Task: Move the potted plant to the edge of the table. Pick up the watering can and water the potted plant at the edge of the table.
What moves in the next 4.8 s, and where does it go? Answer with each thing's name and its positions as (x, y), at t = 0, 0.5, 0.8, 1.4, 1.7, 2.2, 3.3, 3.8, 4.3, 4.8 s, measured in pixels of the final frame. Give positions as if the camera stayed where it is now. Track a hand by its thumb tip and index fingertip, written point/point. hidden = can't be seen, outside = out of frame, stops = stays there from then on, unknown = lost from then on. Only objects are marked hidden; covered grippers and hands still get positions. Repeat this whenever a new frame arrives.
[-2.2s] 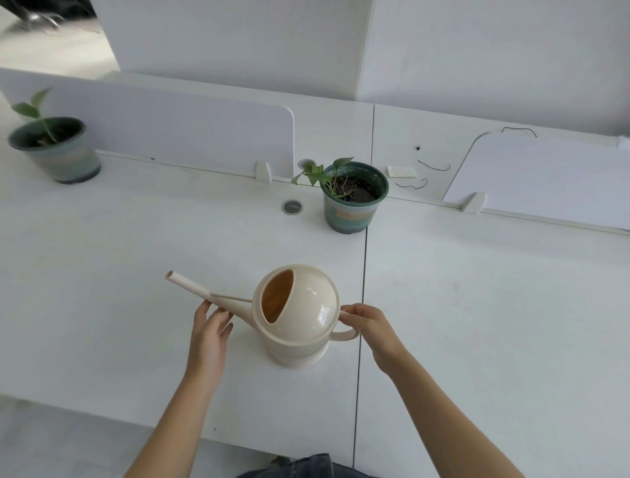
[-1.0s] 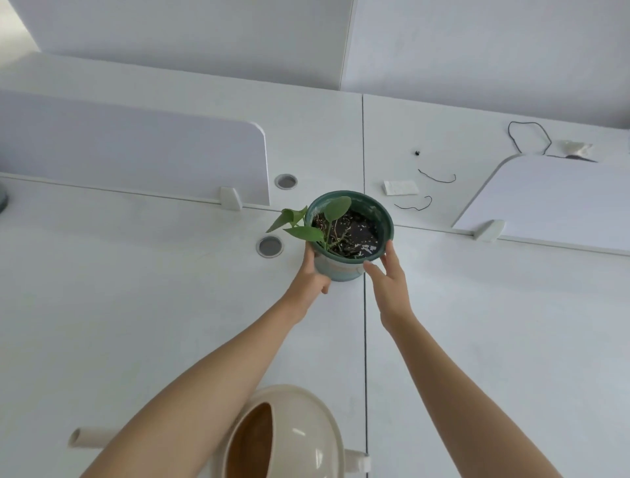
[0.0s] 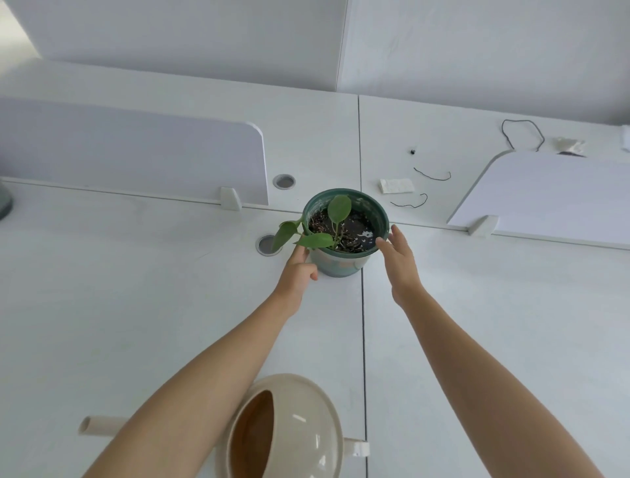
cream watering can: (283, 436) (283, 436) (283, 436) (285, 434) (285, 434) outside hidden hidden outside outside
left hand: (316, 277)/(317, 230) (254, 311)/(269, 296) (160, 392)/(178, 370) (137, 428)/(137, 395) (145, 421)/(145, 392) outside unknown
right hand: (376, 240)/(384, 221) (379, 336)/(367, 333) (356, 407)/(340, 410) (351, 440)/(336, 459) (348, 441)/(337, 456) outside unknown

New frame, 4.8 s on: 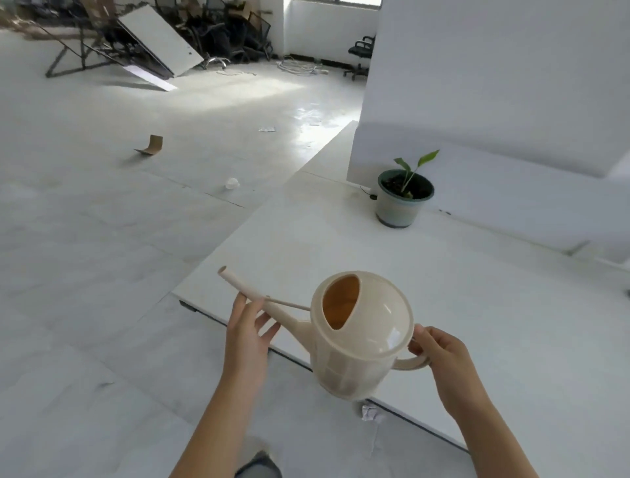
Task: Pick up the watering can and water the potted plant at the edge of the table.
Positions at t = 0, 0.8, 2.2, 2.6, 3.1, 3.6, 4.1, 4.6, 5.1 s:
cream watering can: (359, 332) (426, 276) (440, 248) (460, 246) (455, 240) (427, 245) (415, 287) (384, 286) (369, 280)
left hand: (260, 295)/(263, 277) (376, 228)/(369, 209) (413, 206)/(416, 211) (431, 204)/(433, 207) (425, 198)/(427, 202) (399, 198)/(403, 203) (377, 229)/(378, 225) (342, 235)/(337, 225) (322, 232)/(321, 226)
right hand: (410, 325)/(406, 352) (479, 266)/(458, 281) (472, 218)/(466, 231) (491, 214)/(484, 234) (485, 205)/(481, 226) (454, 217)/(453, 239) (457, 281)/(436, 294) (425, 283)/(411, 294) (409, 271)/(398, 283)

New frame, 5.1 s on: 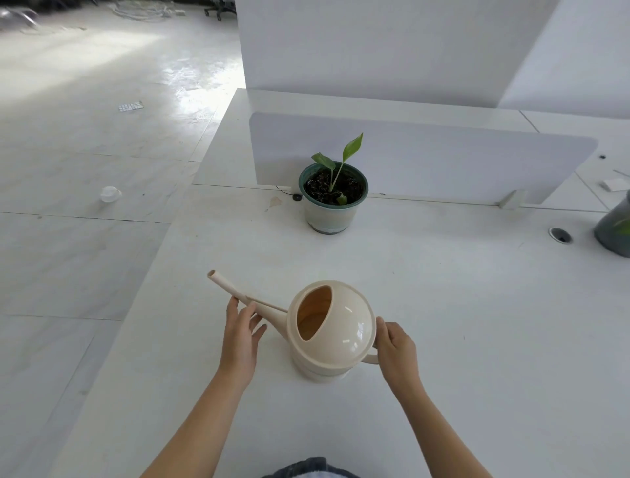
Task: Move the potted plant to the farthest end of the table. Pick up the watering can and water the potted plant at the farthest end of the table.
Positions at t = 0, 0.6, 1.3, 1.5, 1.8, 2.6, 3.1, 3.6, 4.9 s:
cream watering can: (330, 329) (329, 332) (329, 332) (329, 332) (329, 332) (329, 332) (329, 332) (329, 332) (402, 411)
left hand: (254, 302)/(249, 286) (281, 213)/(285, 205) (309, 179)/(298, 177) (314, 189)/(302, 183) (299, 179)/(290, 179) (296, 188)/(281, 185) (193, 226)/(202, 212) (202, 315)/(206, 300) (303, 308)/(319, 301)
right hand: (377, 318)/(370, 341) (386, 228)/(383, 226) (357, 188)/(357, 178) (362, 177)/(368, 176) (365, 186)/(367, 180) (365, 182)/(373, 181) (365, 216)/(356, 234) (377, 314)/(364, 312) (460, 451)/(449, 446)

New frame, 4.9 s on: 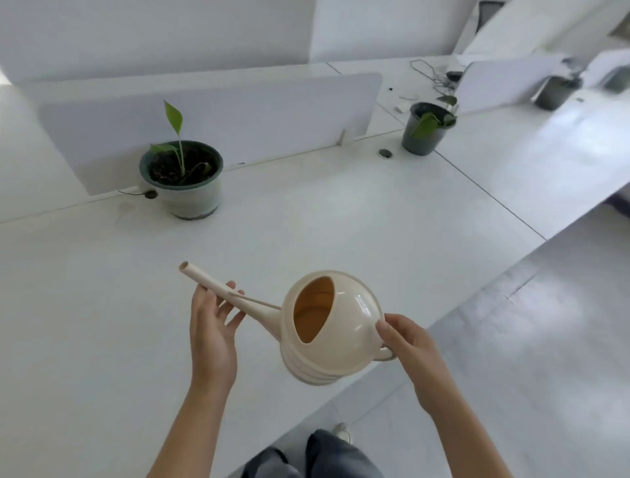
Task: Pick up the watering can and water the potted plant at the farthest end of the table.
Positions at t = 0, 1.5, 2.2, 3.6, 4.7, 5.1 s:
cream watering can: (330, 326) outside outside outside outside outside
left hand: (207, 287)/(221, 273) outside outside outside outside outside
right hand: (373, 321)/(365, 323) outside outside outside outside outside

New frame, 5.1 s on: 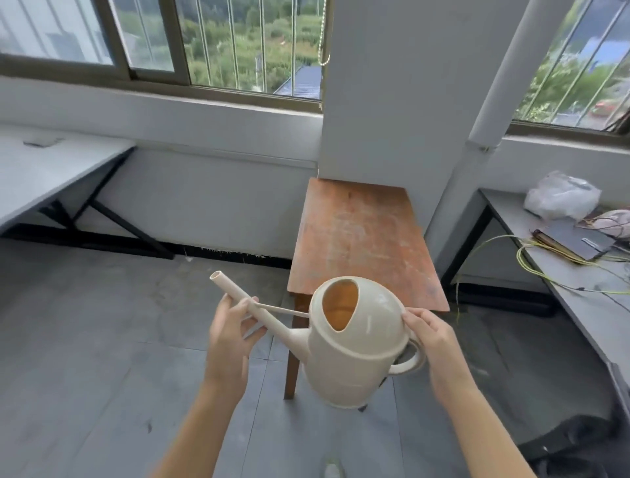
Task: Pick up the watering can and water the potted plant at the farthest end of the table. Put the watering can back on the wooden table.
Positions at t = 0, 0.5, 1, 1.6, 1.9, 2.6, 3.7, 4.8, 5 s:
cream watering can: (355, 340) (371, 196) (332, 166) (364, 145) (375, 136) (373, 138) (361, 162) hidden hidden
left hand: (250, 302)/(259, 300) (292, 215)/(294, 215) (292, 175)/(294, 173) (324, 158)/(325, 163) (334, 159)/(333, 161) (329, 160)/(325, 161) (179, 332)/(193, 320) (115, 442)/(128, 429) (102, 347)/(113, 336)
right hand: (399, 312)/(388, 312) (389, 222)/(381, 225) (371, 188)/(364, 192) (384, 164)/(382, 172) (384, 153)/(382, 165) (385, 155)/(381, 166) (288, 255)/(287, 242) (180, 343)/(173, 334) (171, 296)/(171, 292)

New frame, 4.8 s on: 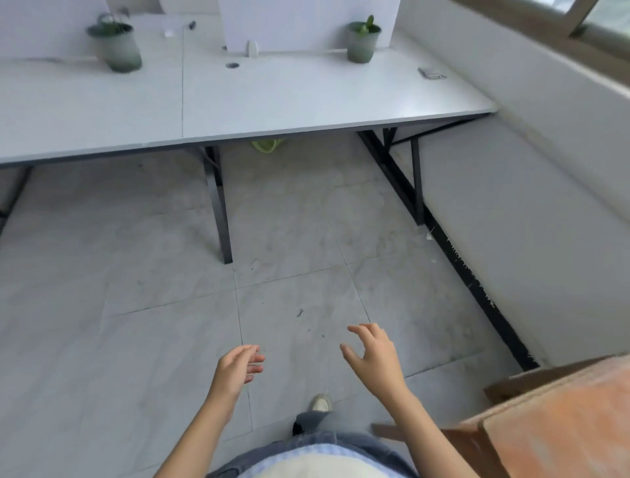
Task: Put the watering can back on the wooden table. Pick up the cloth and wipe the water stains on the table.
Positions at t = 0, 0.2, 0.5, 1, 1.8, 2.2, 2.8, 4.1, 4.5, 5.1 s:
folded gray cloth: (431, 73) (431, 73) (431, 73) (431, 73) (431, 73) (431, 73) (431, 73) (386, 55) (379, 65) (344, 70)
left hand: (253, 348)/(263, 352) (305, 279)/(316, 280) (315, 247)/(323, 249) (343, 161)/(349, 162) (395, 107)/(402, 105) (392, 86)/(398, 84) (392, 84)/(393, 85) (384, 94)/(372, 94) stops
right hand: (342, 339)/(347, 322) (377, 292)/(381, 285) (375, 262)/(377, 260) (387, 176)/(389, 178) (438, 109)/(438, 111) (432, 87)/(431, 88) (433, 80)/(430, 81) (382, 52)/(381, 51) (375, 62)/(372, 64) (341, 69)/(336, 65)

